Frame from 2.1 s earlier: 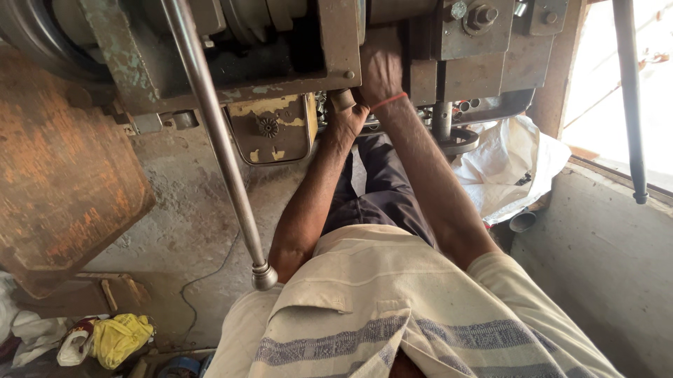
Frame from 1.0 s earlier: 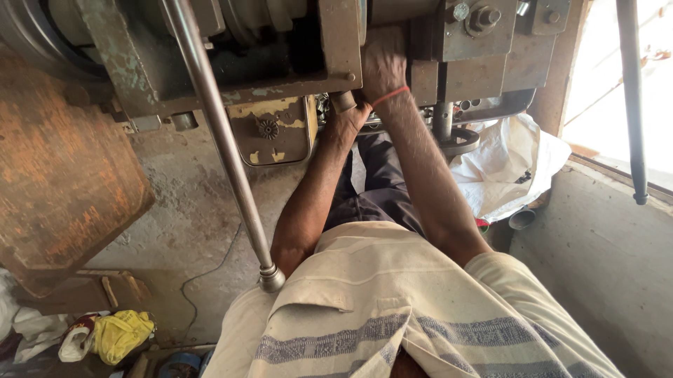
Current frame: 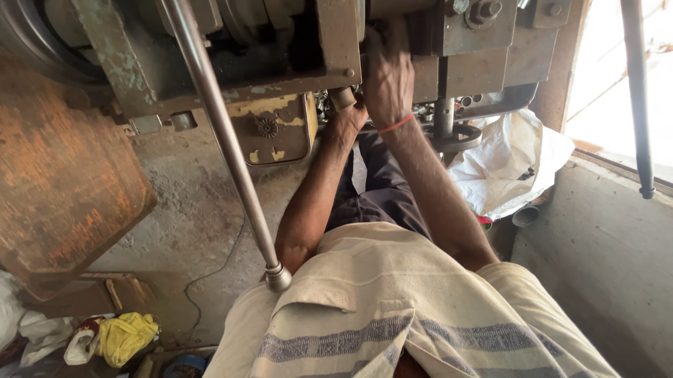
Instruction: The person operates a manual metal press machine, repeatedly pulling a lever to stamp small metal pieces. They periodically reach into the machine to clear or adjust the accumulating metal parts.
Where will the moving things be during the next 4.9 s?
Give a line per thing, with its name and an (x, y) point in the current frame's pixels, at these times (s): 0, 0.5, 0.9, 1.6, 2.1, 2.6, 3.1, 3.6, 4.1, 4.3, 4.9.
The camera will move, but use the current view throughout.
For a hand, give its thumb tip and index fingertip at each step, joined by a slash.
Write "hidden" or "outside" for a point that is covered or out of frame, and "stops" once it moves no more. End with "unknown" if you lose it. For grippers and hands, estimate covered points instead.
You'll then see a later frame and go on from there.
left hand: (352, 72)/(349, 57) (351, 66)/(352, 69) (352, 74)/(356, 56) (346, 72)/(358, 67) (348, 75)/(361, 69) (340, 79)/(358, 76) (378, 98)/(382, 77) (299, 180)/(314, 160) (272, 226)/(290, 222) (261, 226)/(284, 222) (287, 260)/(237, 204)
right hand: (371, 60)/(374, 29) (353, 53)/(355, 38) (338, 76)/(356, 40) (357, 108)/(358, 91) (371, 102)/(381, 78) (382, 98)/(396, 81) (408, 98)/(395, 87) (377, 117)/(408, 95) (419, 218)/(426, 207) (425, 214)/(431, 207) (409, 137)/(407, 133)

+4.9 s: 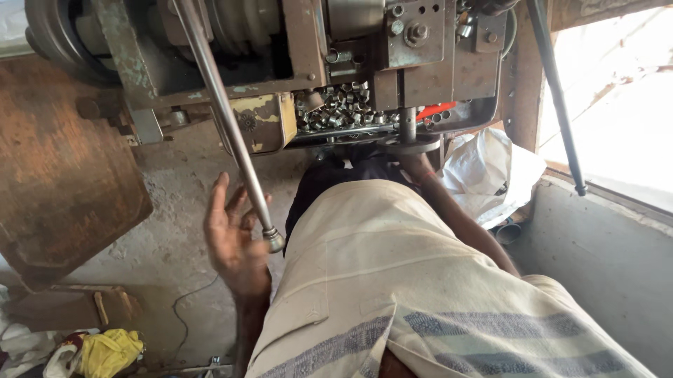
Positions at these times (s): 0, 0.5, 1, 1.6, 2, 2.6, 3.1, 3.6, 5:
long steel lever with knob: (219, 100) (181, 85) (140, 84) (91, 76) (65, 58) (65, 61) (56, 56) (55, 54) (76, 57)
left hand: (260, 231)/(219, 184) (177, 215)/(162, 197) (89, 272)/(92, 246) (19, 272)/(39, 251) outside outside outside outside outside
right hand: (384, 147)/(383, 145) (379, 153)/(382, 150) (379, 152)/(382, 150) (380, 156)/(382, 155) (384, 159)/(387, 160) (376, 156)/(384, 164) (409, 166)/(402, 164) (391, 166)/(386, 177) (404, 167)/(393, 169)

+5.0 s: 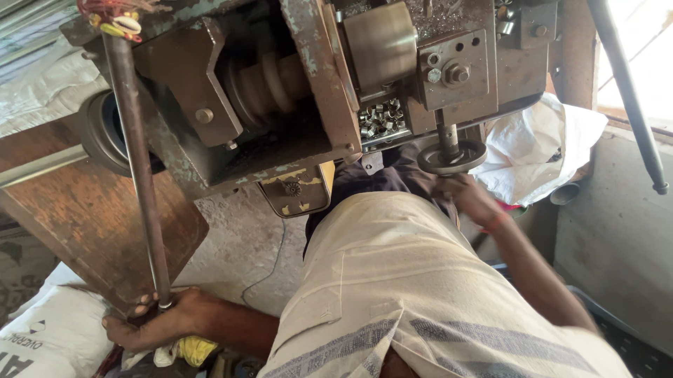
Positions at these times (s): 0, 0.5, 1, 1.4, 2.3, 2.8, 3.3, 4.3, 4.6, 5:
left hand: (105, 327)/(121, 319) (108, 332)/(112, 319) (133, 323)/(146, 315) (109, 334)/(111, 325) (105, 331)/(100, 320) (105, 331)/(107, 321) (103, 333)/(99, 321) (118, 327)/(132, 318) (123, 329)/(138, 321) (98, 333)/(111, 321)
right hand: (441, 178)/(430, 178) (428, 179)/(421, 177) (418, 166)/(418, 160) (417, 171)/(415, 169) (499, 141)/(467, 164) (502, 137)/(473, 164) (508, 131)/(471, 155) (441, 163)/(443, 154) (410, 166)/(409, 171) (454, 159)/(448, 161)

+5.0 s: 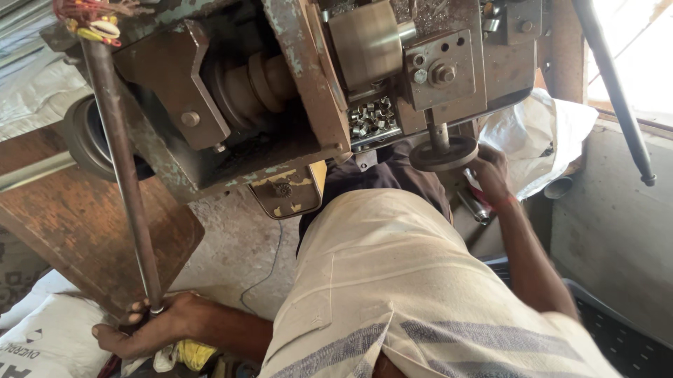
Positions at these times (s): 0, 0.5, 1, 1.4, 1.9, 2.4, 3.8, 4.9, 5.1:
long steel lever with knob: (125, 174) (122, 169) (120, 170) (124, 169) (124, 166) (125, 165) (115, 162) (119, 166) (121, 164)
left hand: (95, 333)/(107, 322) (96, 332)/(95, 318) (96, 332)/(96, 317) (96, 334)/(98, 320) (109, 331)/(116, 318) (96, 332)/(110, 322) (95, 331)/(102, 318) (95, 332)/(91, 318) (98, 332)/(91, 317)
right hand: (451, 158)/(445, 160) (488, 142)/(458, 161) (501, 132)/(469, 157) (419, 165)/(413, 165) (430, 168)/(424, 159) (448, 164)/(439, 158) (445, 153)/(439, 149) (432, 160)/(426, 165) (487, 141)/(459, 153)

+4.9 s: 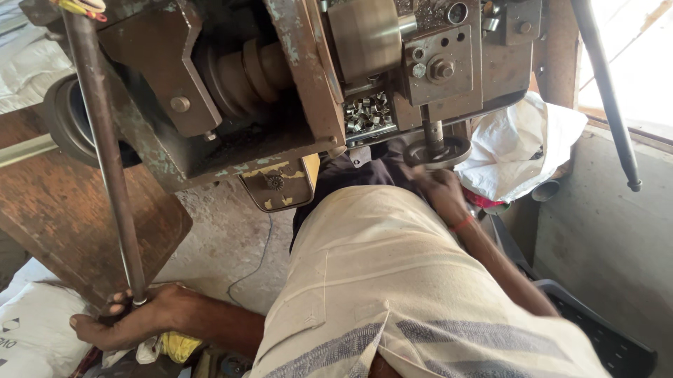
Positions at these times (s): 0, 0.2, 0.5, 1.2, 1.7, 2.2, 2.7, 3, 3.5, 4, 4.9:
right hand: (428, 162)/(420, 166) (482, 145)/(454, 156) (491, 133)/(457, 148) (442, 169)/(431, 167) (421, 169)/(417, 164) (437, 162)/(429, 171) (489, 136)/(453, 147) (425, 161)/(418, 167) (425, 179)/(419, 176) (431, 168)/(424, 162) (493, 136)/(456, 149)

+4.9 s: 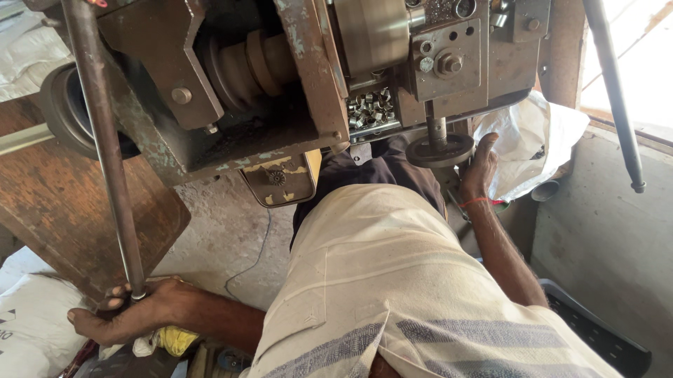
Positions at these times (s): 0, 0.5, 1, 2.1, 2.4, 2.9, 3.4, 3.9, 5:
left hand: (79, 323)/(68, 307) (75, 320)/(77, 304) (91, 318)/(94, 306) (77, 322)/(69, 310) stops
right hand: (496, 134)/(459, 147) (425, 156)/(422, 155) (437, 149)/(438, 147) (491, 132)/(455, 141) (486, 142)/(455, 150) (438, 173)/(426, 175) (417, 172)/(415, 165) (439, 154)/(423, 157) (451, 162)/(440, 155)

